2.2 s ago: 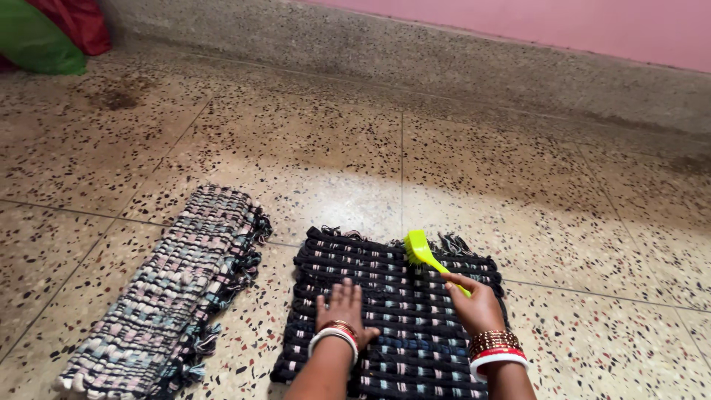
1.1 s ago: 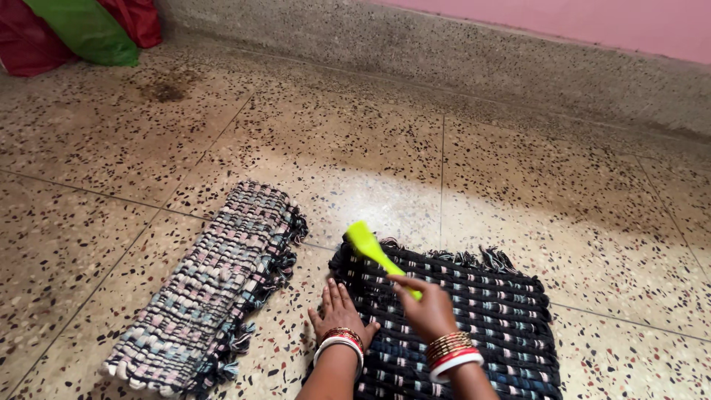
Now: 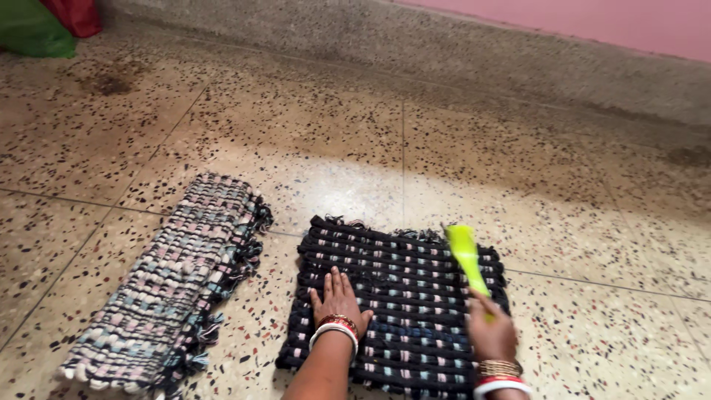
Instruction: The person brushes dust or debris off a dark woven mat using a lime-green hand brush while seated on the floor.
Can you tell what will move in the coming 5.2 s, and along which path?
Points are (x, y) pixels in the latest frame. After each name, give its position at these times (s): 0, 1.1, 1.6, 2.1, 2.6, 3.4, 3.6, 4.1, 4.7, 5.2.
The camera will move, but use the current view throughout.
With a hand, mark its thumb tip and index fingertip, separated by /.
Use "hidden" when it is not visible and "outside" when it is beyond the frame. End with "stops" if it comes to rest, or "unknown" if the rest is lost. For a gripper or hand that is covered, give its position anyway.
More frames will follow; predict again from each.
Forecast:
lime-green hand brush: (470, 266) (489, 297) (472, 291) (346, 274) (489, 280) (426, 282) (434, 288) (435, 281) (394, 274) (387, 273)
left hand: (370, 313)/(339, 271) (373, 338)/(348, 290) (349, 329)/(311, 288) (352, 332)/(318, 290) (370, 331)/(346, 286) (391, 336)/(372, 291) (389, 337)/(371, 291) (373, 256)/(367, 258) (344, 228)/(353, 228) (352, 246)/(350, 231)
right hand: (473, 301)/(473, 292) (506, 334)/(500, 325) (496, 319)/(490, 313) (373, 313)/(363, 302) (496, 310)/(491, 300) (444, 315)/(436, 305) (457, 322)/(451, 314) (483, 315)/(466, 301) (424, 307)/(412, 318) (421, 305)/(411, 317)

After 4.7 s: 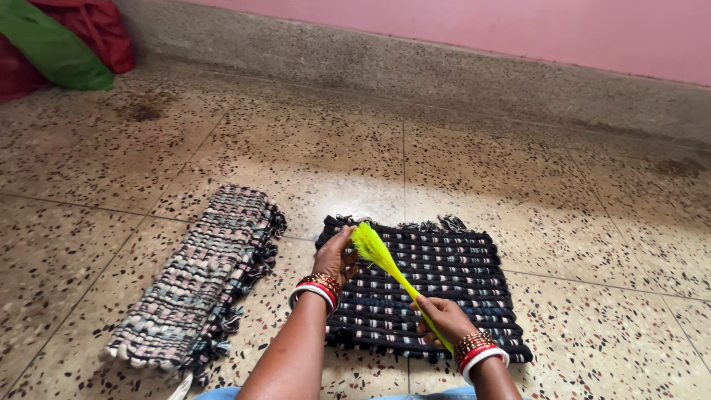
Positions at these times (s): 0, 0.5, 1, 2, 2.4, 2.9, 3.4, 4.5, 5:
lime-green hand brush: (392, 269) (386, 269) (384, 269) (402, 282) (398, 278) (464, 272) (438, 246) (428, 243) (374, 253)
left hand: (346, 228)/(354, 228) (354, 245)/(352, 232) (346, 244)/(346, 242) (341, 331)/(315, 295) (341, 331)/(316, 294) (351, 314)/(330, 279) (360, 290)/(338, 259) (389, 287)/(378, 263) (353, 276)/(335, 253)
right hand: (420, 297)/(410, 309) (417, 296)/(409, 308) (419, 296)/(412, 306) (429, 304)/(426, 295) (424, 301)/(422, 292) (481, 292)/(483, 284) (459, 268)/(457, 259) (448, 265)/(447, 256) (399, 275)/(398, 264)

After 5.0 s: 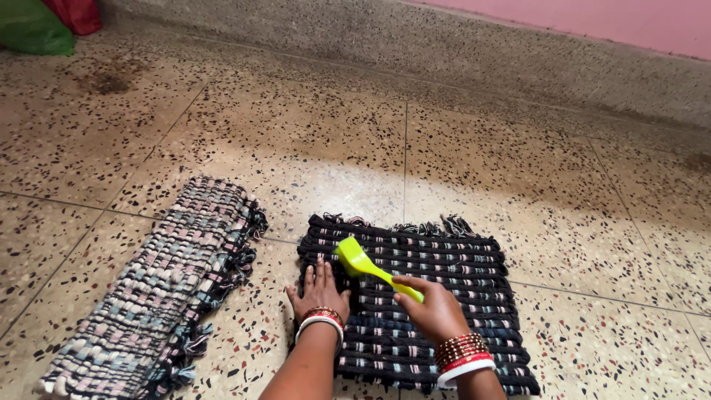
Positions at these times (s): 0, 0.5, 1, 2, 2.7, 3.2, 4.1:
lime-green hand brush: (371, 268) (389, 263) (388, 263) (387, 262) (385, 264) (378, 268) (373, 270)
left hand: (346, 290)/(326, 261) (329, 282)/(326, 266) (322, 273)/(320, 273) (285, 275)/(282, 278) (319, 276)/(320, 276) (320, 278)/(321, 278) (314, 285)/(312, 276)
right hand: (399, 296)/(399, 281) (415, 290)/(414, 278) (410, 291)/(409, 277) (408, 288)/(407, 275) (405, 290)/(404, 276) (400, 291)/(398, 279) (395, 296)/(394, 286)

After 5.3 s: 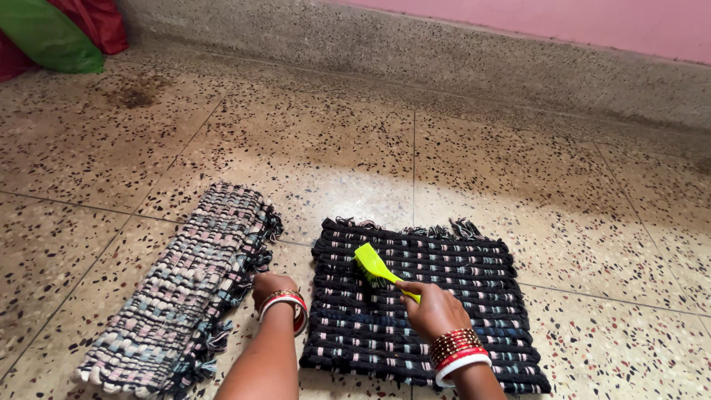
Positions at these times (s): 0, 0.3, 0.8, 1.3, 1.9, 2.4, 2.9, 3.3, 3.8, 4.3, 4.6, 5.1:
lime-green hand brush: (382, 271) (382, 270) (381, 269) (381, 269) (380, 270) (380, 268) (379, 270) (377, 268) (378, 271) (362, 279) (449, 269) (446, 270)
left hand: (275, 275)/(271, 280) (230, 267)/(235, 272) (301, 251)/(302, 254) (338, 279)/(338, 275) (337, 269)/(331, 278) (345, 261)/(340, 274) (299, 255)/(298, 262) (203, 248)/(211, 257) (328, 292)/(303, 263) stops
right hand: (403, 298)/(400, 286) (405, 299)/(402, 289) (402, 298)/(399, 286) (403, 299)/(400, 289) (403, 298)/(400, 288) (402, 299)/(400, 289) (401, 298)/(397, 288) (400, 297)/(397, 287) (400, 299)/(395, 287) (388, 310)/(379, 300) (466, 288)/(462, 282) (464, 286)/(463, 278)

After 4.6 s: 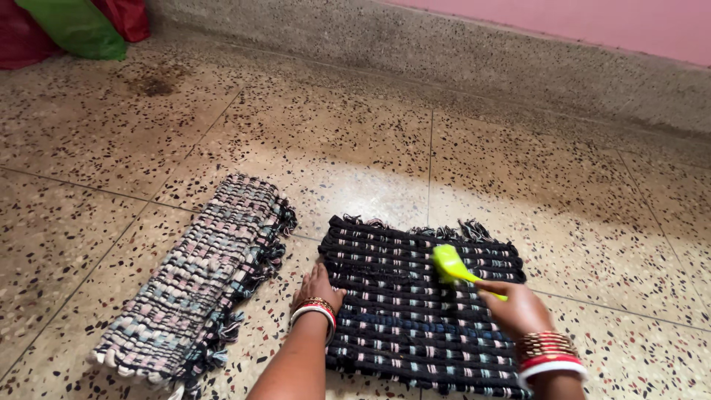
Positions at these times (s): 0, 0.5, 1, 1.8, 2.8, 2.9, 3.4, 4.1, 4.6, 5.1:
lime-green hand brush: (463, 273) (460, 275) (420, 262) (424, 248) (467, 273) (524, 285) (439, 279) (483, 311) (450, 304) (381, 301)
left hand: (342, 291)/(317, 261) (342, 288)/(315, 256) (361, 284)/(338, 254) (364, 281)/(342, 252) (400, 304)/(381, 267) (400, 304)/(382, 267) (400, 304)/(383, 267) (368, 345)/(362, 299) (377, 349)/(365, 309) (376, 357)/(364, 327)
right hand: (481, 294)/(477, 288) (479, 292)/(477, 284) (441, 291)/(435, 279) (434, 276)/(430, 264) (483, 302)/(480, 292) (537, 312)/(534, 305) (459, 314)/(452, 304) (501, 329)/(496, 322) (472, 334)/(464, 325) (405, 330)/(399, 319)

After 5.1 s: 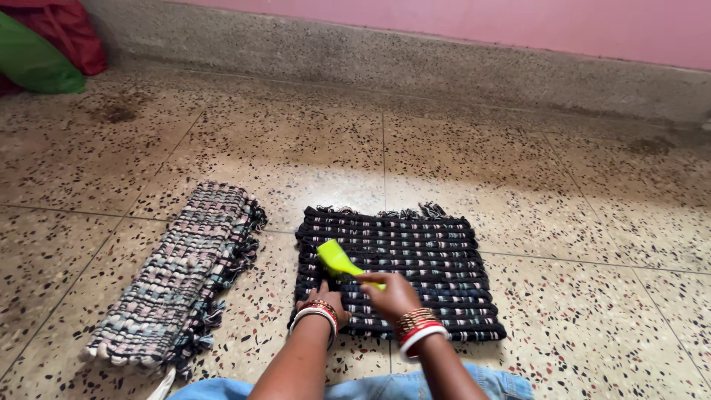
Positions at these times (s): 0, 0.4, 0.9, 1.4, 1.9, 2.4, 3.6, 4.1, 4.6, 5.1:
lime-green hand brush: (347, 267) (451, 270) (440, 276) (452, 269) (407, 259) (469, 277) (477, 267) (422, 258) (464, 265) (431, 260)
dark woven mat: (392, 274) (392, 274) (392, 274) (392, 274) (390, 258) (391, 257) (388, 255) (373, 290) (373, 296) (373, 296)
left hand: (349, 317)/(337, 297) (355, 316)/(343, 300) (373, 316)/(361, 300) (357, 333)/(360, 296) (357, 308)/(332, 273) (348, 313)/(324, 280) (368, 307)/(369, 298) (364, 334)/(363, 329) (346, 313)/(345, 293) (355, 319)/(350, 283)
right hand: (369, 286)/(364, 280) (471, 285)/(469, 279) (463, 291)/(459, 285) (462, 288)/(458, 283) (425, 285)/(419, 281) (488, 292)/(485, 289) (492, 286)/(489, 283) (437, 279)/(432, 274) (476, 285)/(471, 280) (450, 280)/(444, 274)

